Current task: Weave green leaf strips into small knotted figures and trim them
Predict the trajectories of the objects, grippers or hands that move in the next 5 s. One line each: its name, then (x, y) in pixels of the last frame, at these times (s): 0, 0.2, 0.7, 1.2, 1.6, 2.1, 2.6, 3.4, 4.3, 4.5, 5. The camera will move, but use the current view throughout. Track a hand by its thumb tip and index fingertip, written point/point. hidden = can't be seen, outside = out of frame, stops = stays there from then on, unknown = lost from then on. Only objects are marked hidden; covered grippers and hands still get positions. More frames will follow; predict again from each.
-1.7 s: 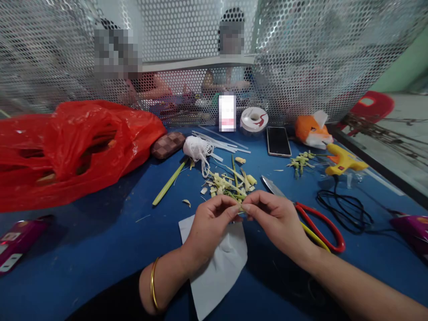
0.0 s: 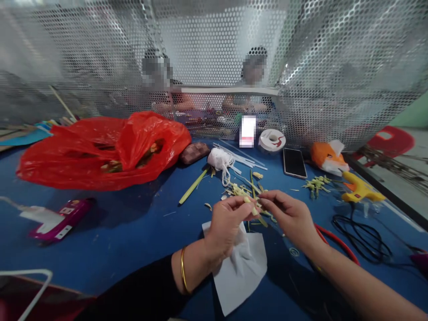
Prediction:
scissors with red and yellow handles: (324, 235) (324, 235) (324, 235) (324, 235) (324, 235) (324, 235) (320, 234) (285, 221) (294, 210) (322, 224) (327, 227)
small pale rolled leaf piece: (251, 207) (250, 202) (244, 199) (241, 195) (239, 193) (252, 209) (225, 209) (206, 225) (192, 213) (200, 209) (281, 197)
thin white thread: hidden hidden (206, 168) (232, 146) (259, 151) (268, 224) (228, 192) (213, 200) (203, 213) (219, 207) (254, 196)
left hand: (255, 203)/(256, 202) (256, 207)/(259, 203) (250, 201)/(252, 197) (246, 198)/(249, 196) (247, 193)/(247, 198) (255, 204)/(259, 206) (222, 204)/(228, 206) (211, 218)/(212, 224) (197, 210)/(197, 211) (203, 204)/(204, 206) (286, 188)/(286, 196)
right hand: (261, 197)/(258, 199) (227, 184)/(225, 185) (208, 163)/(206, 166) (242, 135)/(246, 140) (278, 145)/(278, 153) (285, 252)/(273, 257) (318, 253)/(309, 237) (281, 233)/(267, 214) (280, 213)/(277, 198) (315, 225)/(317, 211) (307, 226)/(292, 218)

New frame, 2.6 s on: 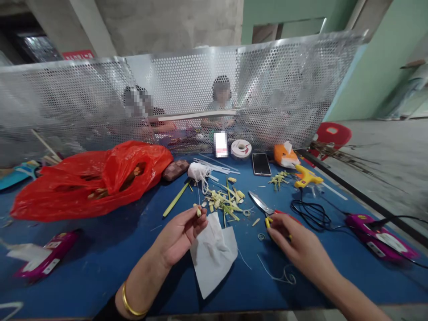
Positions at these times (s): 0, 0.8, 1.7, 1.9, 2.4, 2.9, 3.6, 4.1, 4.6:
scissors with red and yellow handles: (272, 218) (242, 212) (252, 203) (281, 211) stops
small pale rolled leaf piece: (199, 212) (183, 227) (170, 220) (175, 214) (224, 192) (211, 196) (212, 195) (225, 206) (227, 208)
thin white thread: (200, 198) (187, 206) (179, 218) (193, 211) (221, 197) (243, 186) (224, 200) (234, 203) hidden
left hand: (197, 209)/(200, 209) (186, 221)/(188, 226) (174, 216)/(175, 218) (177, 210)/(178, 212) (226, 186)/(228, 191) (213, 190)/(216, 191) (218, 197)/(219, 199) (227, 205)/(229, 210) (230, 203)/(232, 212)
right hand: (274, 233)/(268, 223) (238, 221)/(234, 211) (241, 207)/(243, 196) (275, 213)/(278, 202) (257, 212)/(251, 209) (257, 185)/(258, 191) (233, 204)/(231, 208) (252, 188)/(251, 177) (233, 196)/(234, 199)

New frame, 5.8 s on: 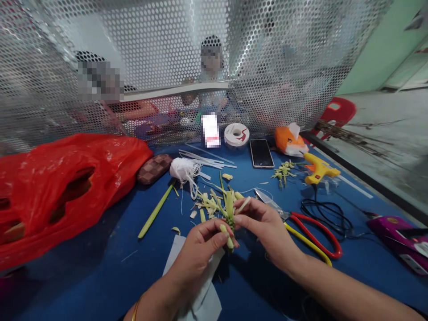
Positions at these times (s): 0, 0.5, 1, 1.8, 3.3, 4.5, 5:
woven green leaf figure: (231, 219) (226, 217) (241, 238) (228, 221) (234, 225) (231, 223) (229, 222)
small pale rolled leaf piece: (227, 236) (220, 229) (231, 254) (224, 234) (230, 243) (224, 239) (221, 237)
left hand: (231, 233)/(231, 239) (223, 224)/(223, 230) (236, 250)/(237, 258) (232, 235)/(232, 242) (229, 243)/(237, 247) (227, 235)/(228, 240) (225, 238)/(226, 241)
right hand: (233, 217)/(237, 211) (238, 224)/(235, 227) (237, 221)/(239, 228) (245, 238)/(225, 229) (257, 211)/(244, 204) (243, 229)/(234, 229) (263, 212)/(246, 209)

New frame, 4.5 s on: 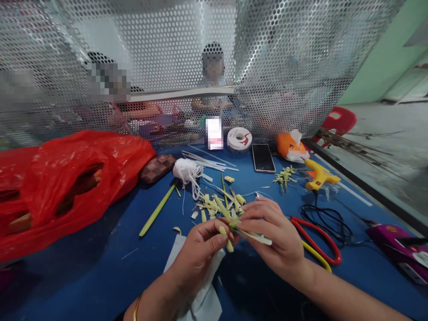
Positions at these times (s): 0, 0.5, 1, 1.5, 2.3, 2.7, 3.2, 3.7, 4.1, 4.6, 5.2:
woven green leaf figure: (233, 224) (232, 222) (235, 225) (237, 226) (238, 223) (234, 221) (228, 220) (224, 215) (221, 224) (227, 228) (225, 226)
small pale rolled leaf piece: (227, 239) (224, 237) (229, 238) (232, 242) (232, 240) (230, 237) (227, 232) (228, 229) (247, 210) (232, 227) (231, 228)
left hand: (230, 235)/(231, 240) (228, 237)/(229, 241) (235, 238)/(238, 242) (238, 241)/(239, 248) (238, 241)/(238, 246) (235, 233)/(234, 240) (231, 232)/(230, 233) (223, 223)/(228, 227) (219, 223)/(215, 242) (225, 225)/(223, 244) (222, 223)/(217, 239)
right hand: (246, 230)/(237, 229) (266, 214)/(249, 210) (236, 237)/(236, 224) (241, 222)/(244, 230) (242, 218)/(244, 225) (246, 213)/(244, 215) (228, 241)/(235, 234) (230, 236)/(234, 232) (252, 218)/(250, 217) (235, 231)/(234, 233) (233, 231)/(232, 234)

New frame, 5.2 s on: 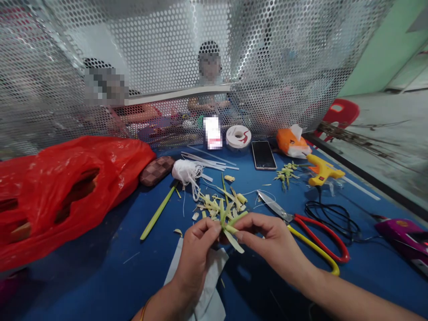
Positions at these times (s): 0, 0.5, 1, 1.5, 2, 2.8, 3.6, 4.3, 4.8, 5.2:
woven green leaf figure: (225, 227) (226, 227) (233, 233) (233, 231) (231, 228) (230, 228) (227, 224) (236, 239) (233, 229) (220, 219)
small pale rolled leaf piece: (231, 229) (232, 228) (240, 218) (233, 226) (230, 226) (231, 224) (247, 205) (232, 230) (250, 207) (256, 199)
left hand: (222, 224)/(218, 241) (225, 220)/(231, 230) (234, 232)/(231, 227) (238, 237)/(236, 228) (235, 235)/(231, 227) (237, 235)/(233, 227) (227, 222)/(226, 224) (241, 234)/(241, 241) (233, 229)/(230, 226) (219, 220)/(216, 216)
right hand: (234, 233)/(233, 236) (236, 231)/(234, 235) (243, 223)/(244, 220) (242, 231)/(238, 231) (238, 230)/(235, 231) (237, 230)/(236, 231) (252, 210)/(253, 211) (239, 229)/(239, 230) (257, 214)/(249, 207) (253, 198)/(252, 201)

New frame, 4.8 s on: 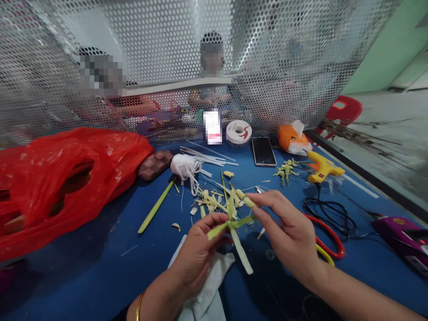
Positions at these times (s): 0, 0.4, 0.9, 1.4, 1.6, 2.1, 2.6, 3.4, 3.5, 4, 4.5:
woven green leaf figure: (231, 224) (218, 214) (227, 221) (230, 227) (229, 229) (227, 229) (232, 235) (230, 232) (230, 230) (234, 234) (228, 228)
small pale rolled leaf piece: (249, 202) (255, 194) (255, 210) (258, 221) (255, 225) (255, 225) (256, 218) (256, 215) (257, 213) (259, 210) (254, 220)
left hand: (231, 224)/(228, 221) (217, 215)/(214, 210) (226, 222)/(224, 218) (235, 226)/(233, 239) (236, 229)/(231, 241) (234, 230)/(236, 240) (238, 238)/(239, 247) (238, 236)/(240, 244) (237, 235)/(242, 242) (242, 238)/(245, 244) (231, 237)/(236, 226)
right hand: (256, 209)/(248, 202) (252, 194)/(251, 196) (241, 213)/(240, 215) (240, 220)/(241, 230) (239, 224)/(239, 234) (238, 224)/(238, 232) (238, 221)/(245, 232) (239, 216)/(247, 227) (240, 214)/(246, 227) (241, 211)/(246, 220) (234, 222)/(245, 237)

